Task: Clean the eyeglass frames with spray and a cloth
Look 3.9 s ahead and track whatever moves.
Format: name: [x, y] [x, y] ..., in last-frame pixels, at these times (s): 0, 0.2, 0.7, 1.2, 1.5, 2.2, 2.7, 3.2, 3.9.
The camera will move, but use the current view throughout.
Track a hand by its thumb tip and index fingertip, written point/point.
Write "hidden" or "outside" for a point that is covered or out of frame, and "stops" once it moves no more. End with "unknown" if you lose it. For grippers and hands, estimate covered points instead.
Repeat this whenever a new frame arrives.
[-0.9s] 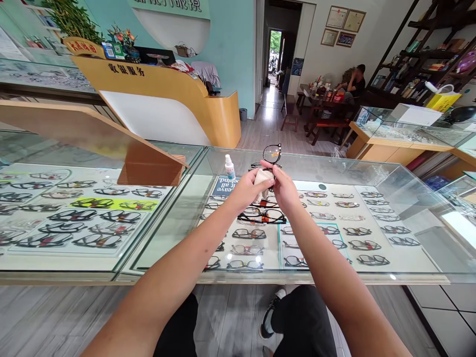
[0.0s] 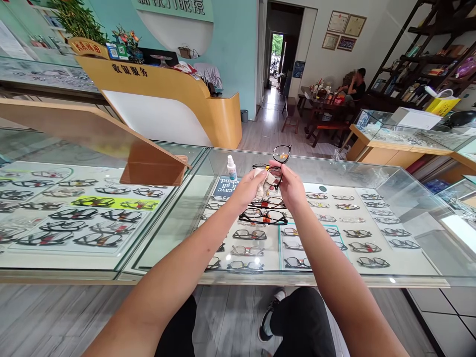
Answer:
black round-rimmed eyeglasses: [278, 165] [282, 163] [283, 167] [281, 172] [272, 179] [272, 176] [256, 156] [264, 163] [265, 160]
white cleaning cloth: [265, 178] [259, 179] [211, 161] [208, 172] [205, 181] stops
left hand: [271, 171]/[270, 177] [266, 168]/[264, 176] [218, 160]/[215, 162] [231, 156]/[215, 134] [266, 183]/[263, 149] [266, 180]/[261, 154] [250, 161]/[230, 144] [258, 167]/[239, 152] [261, 168]/[238, 151]
right hand: [281, 164]/[270, 163] [286, 161]/[275, 161] [288, 163]/[277, 168] [285, 168]/[275, 178] [274, 177]/[267, 188] [288, 167]/[276, 177] [268, 176]/[284, 154] [271, 173]/[287, 158] [275, 172]/[293, 154]

